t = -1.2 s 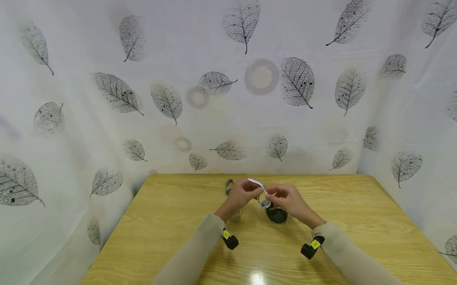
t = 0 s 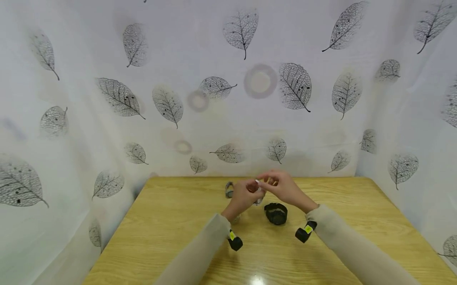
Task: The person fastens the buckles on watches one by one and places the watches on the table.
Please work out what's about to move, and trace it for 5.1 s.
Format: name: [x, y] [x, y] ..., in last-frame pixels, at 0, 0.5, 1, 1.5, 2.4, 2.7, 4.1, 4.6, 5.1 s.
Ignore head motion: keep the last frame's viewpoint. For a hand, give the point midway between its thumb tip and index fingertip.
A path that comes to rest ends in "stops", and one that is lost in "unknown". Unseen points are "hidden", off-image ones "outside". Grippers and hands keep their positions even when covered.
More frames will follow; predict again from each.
right hand: [257, 183] [261, 182] [266, 179] [266, 178] [265, 178] [265, 178] [263, 178] [262, 180] [260, 188]

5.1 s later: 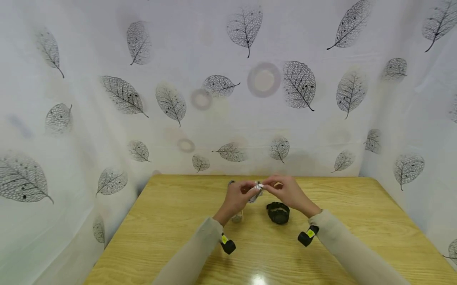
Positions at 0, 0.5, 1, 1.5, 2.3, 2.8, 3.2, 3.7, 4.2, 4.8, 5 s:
watch with white strap: [257, 192] [257, 193] [257, 193] [256, 193] [257, 193] [257, 193] [256, 191] [254, 187] [256, 187] [260, 186] [263, 184]
left hand: [259, 188] [260, 189] [260, 189] [259, 188] [259, 188] [260, 188] [256, 182] [252, 176] [253, 176] [258, 177] [259, 177]

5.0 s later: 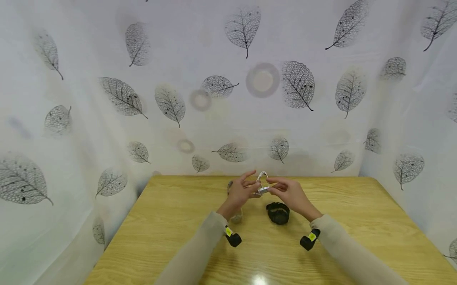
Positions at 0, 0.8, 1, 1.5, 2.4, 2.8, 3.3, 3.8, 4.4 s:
watch with white strap: [263, 184] [271, 185] [272, 185] [275, 189] stops
left hand: [259, 178] [269, 184] [270, 183] [272, 187] [271, 191] [272, 190] [271, 191] [272, 190] [272, 179]
right hand: [267, 186] [275, 185] [276, 184] [278, 187] stops

